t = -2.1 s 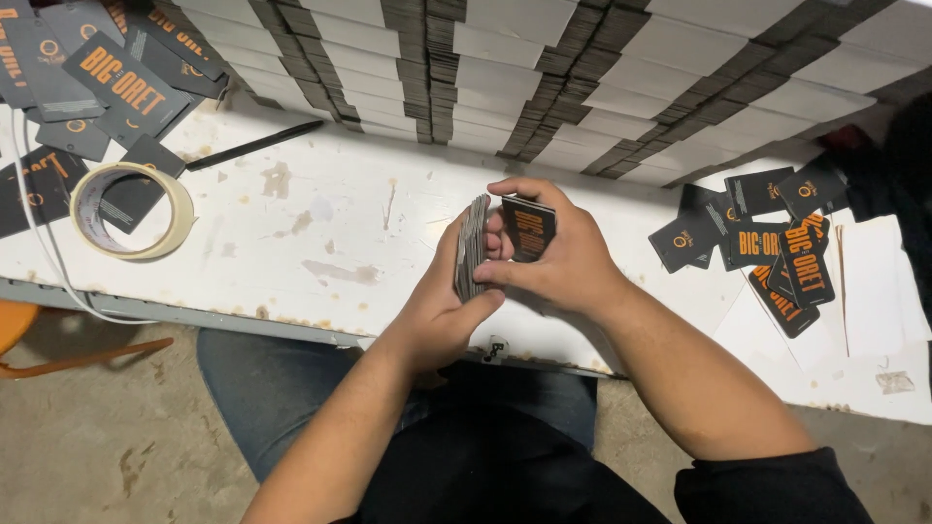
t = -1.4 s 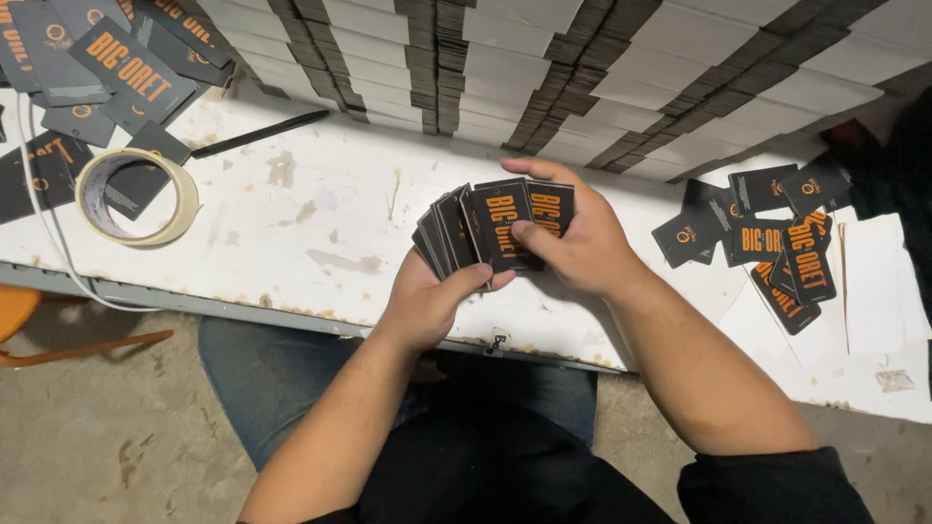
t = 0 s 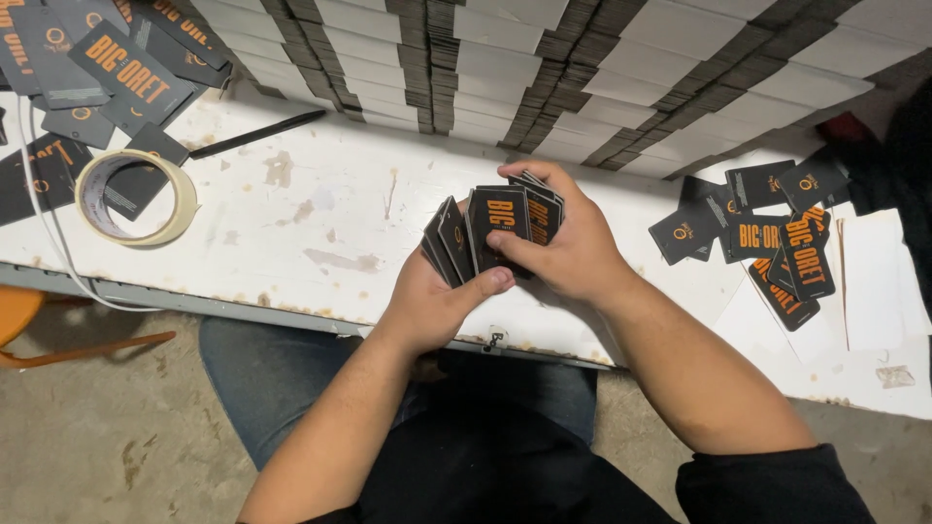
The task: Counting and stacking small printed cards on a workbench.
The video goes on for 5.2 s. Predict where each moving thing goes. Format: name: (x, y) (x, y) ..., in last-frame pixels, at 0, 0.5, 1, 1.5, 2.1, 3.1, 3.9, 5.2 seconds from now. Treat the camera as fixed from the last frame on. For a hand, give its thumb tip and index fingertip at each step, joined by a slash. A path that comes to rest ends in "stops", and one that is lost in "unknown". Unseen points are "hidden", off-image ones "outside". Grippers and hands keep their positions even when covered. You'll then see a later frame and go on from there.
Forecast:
stack of black printed cards: (495, 230) (565, 206) (475, 239) (480, 238) (438, 223) (500, 244) (472, 230) (546, 210)
left hand: (502, 267)/(498, 221) (459, 276)/(477, 196) (464, 249)/(479, 214) (477, 248)/(482, 221) (446, 234)/(438, 204) (507, 273)/(485, 220) (471, 234)/(496, 245) (454, 261)/(464, 225)
right hand: (499, 236)/(508, 167) (546, 212)/(553, 156) (508, 259)/(489, 198) (516, 259)/(483, 202) (517, 222)/(507, 190) (491, 279)/(498, 182) (472, 276)/(510, 169) (533, 230)/(526, 138)

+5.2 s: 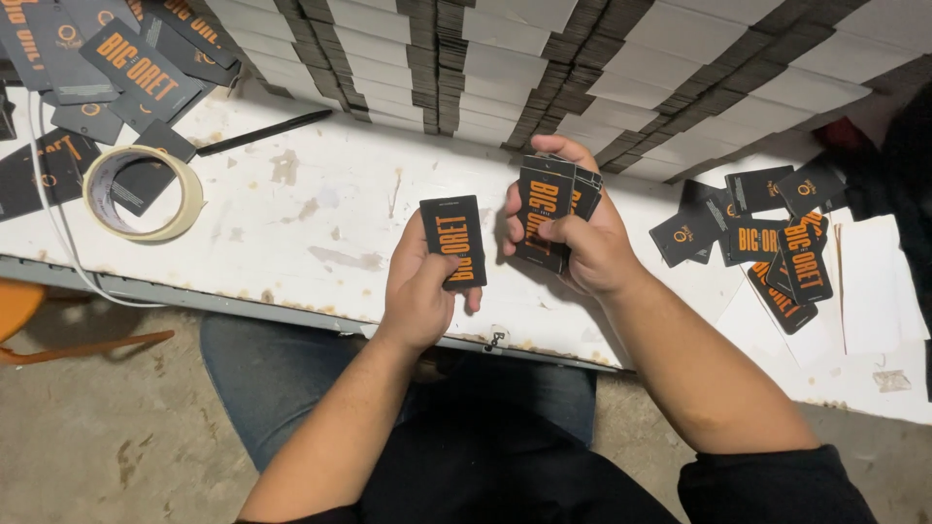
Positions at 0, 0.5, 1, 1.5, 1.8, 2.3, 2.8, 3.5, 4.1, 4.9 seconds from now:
stack of black printed cards: (550, 211) (546, 221) (531, 229) (516, 242) (506, 266) (503, 264) (506, 262) (497, 263) (512, 268) (513, 271)
left hand: (458, 261)/(469, 225) (481, 265)/(484, 257) (525, 262)/(466, 188) (554, 268)/(539, 196) (517, 244)/(525, 223) (522, 282)/(517, 242) (533, 274)/(527, 231) (523, 264)/(521, 222) (536, 273)/(534, 232) (541, 277)/(535, 234)
right hand: (537, 231)/(532, 141) (542, 213)/(506, 169) (521, 268)/(497, 193) (482, 295)/(513, 169) (495, 337)/(488, 214) (478, 319)/(505, 189) (485, 323)/(519, 180) (516, 351)/(535, 198) (800, 283)/(859, 251) (720, 280)/(695, 225)

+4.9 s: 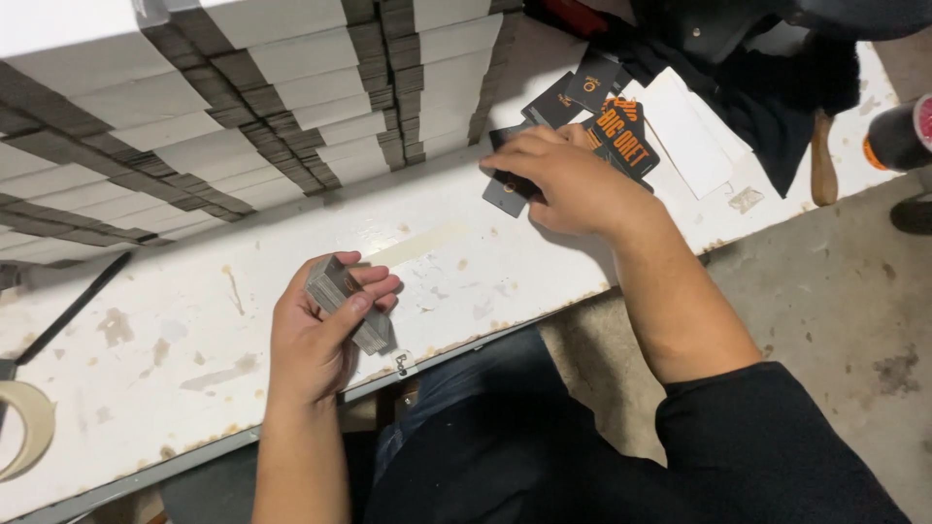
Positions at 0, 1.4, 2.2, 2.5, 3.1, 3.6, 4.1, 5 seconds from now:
black card with orange print: (508, 189) (402, 276) (400, 268) (360, 274) hidden hidden hidden hidden
black card with orange print: (508, 140) (508, 140) (508, 140) (508, 140) (508, 140) (501, 173) (462, 248) (396, 285)
left hand: (370, 295)/(356, 257) (379, 299)/(334, 252) (363, 291)/(290, 233) (369, 294)/(292, 235) (366, 290)/(311, 242) (372, 292)/(313, 242) (376, 298)/(324, 240) (376, 295)/(348, 264)
right hand: (539, 205)/(493, 171) (377, 282)/(367, 284) (398, 270)/(370, 259) (376, 299)/(372, 283) (497, 189)/(535, 164) (508, 214)/(512, 173) (448, 249)/(443, 231) (397, 299)/(364, 270)

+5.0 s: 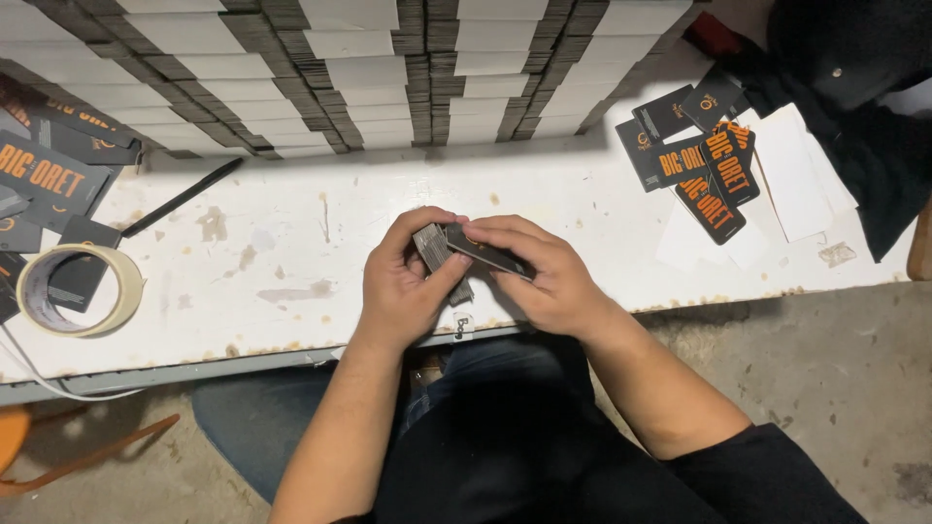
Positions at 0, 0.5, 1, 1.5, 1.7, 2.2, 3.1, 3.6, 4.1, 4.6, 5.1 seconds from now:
stack of black printed cards: (441, 262) (443, 265) (434, 261) (451, 271) (445, 266) (448, 269) (446, 260) (432, 257) (445, 274) (451, 288) (451, 303)
black card with orange print: (488, 252) (486, 245) (472, 265) hidden hidden hidden hidden hidden hidden hidden hidden
black card with orange print: (666, 112) (666, 112) (666, 112) (666, 112) (666, 112) (656, 140) (628, 154) (461, 271) hidden hidden hidden
left hand: (470, 256)/(453, 220) (478, 259)/(455, 229) (462, 254)/(433, 225) (486, 277)/(470, 223) (470, 262)/(456, 211) (474, 266)/(461, 215) (468, 255)/(445, 199) (460, 259)/(430, 201) (471, 283)/(431, 194) (478, 307)/(441, 200) (458, 267)/(441, 209)
right hand: (491, 264)/(469, 229) (495, 244)/(482, 220) (474, 279)/(457, 240) (464, 324)/(464, 237) (517, 255)/(532, 180) (615, 167)/(647, 141) (650, 187)/(670, 173) (465, 303)/(473, 279) (451, 365)/(459, 225) (429, 353)/(461, 239) (421, 347)/(449, 248)

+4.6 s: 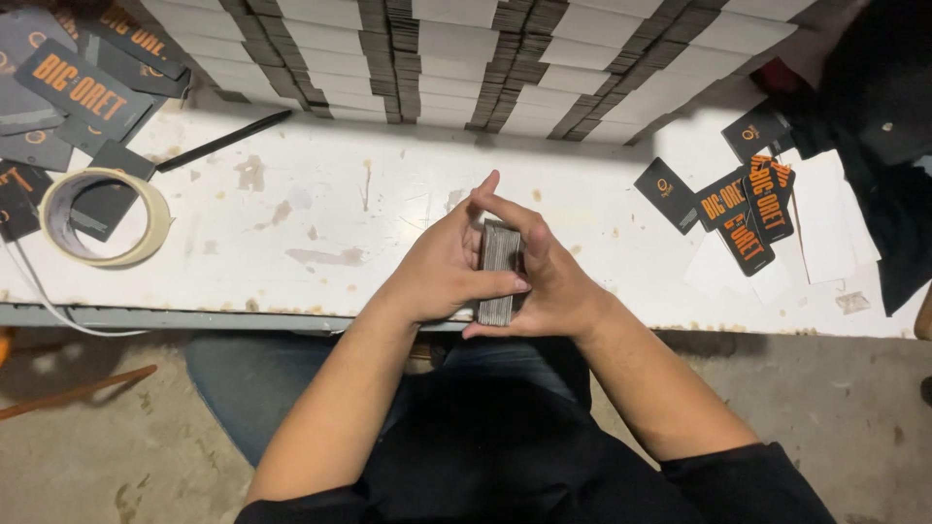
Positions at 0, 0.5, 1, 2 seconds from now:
stack of black printed cards: (498, 272) (494, 287) (500, 294) (504, 291)
left hand: (520, 295)/(494, 184) (507, 252)/(490, 193) (516, 263)/(503, 184) (511, 260)/(500, 199)
right hand: (462, 334)/(537, 220) (454, 327)/(520, 228) (460, 331)/(530, 253) (469, 319)/(533, 268)

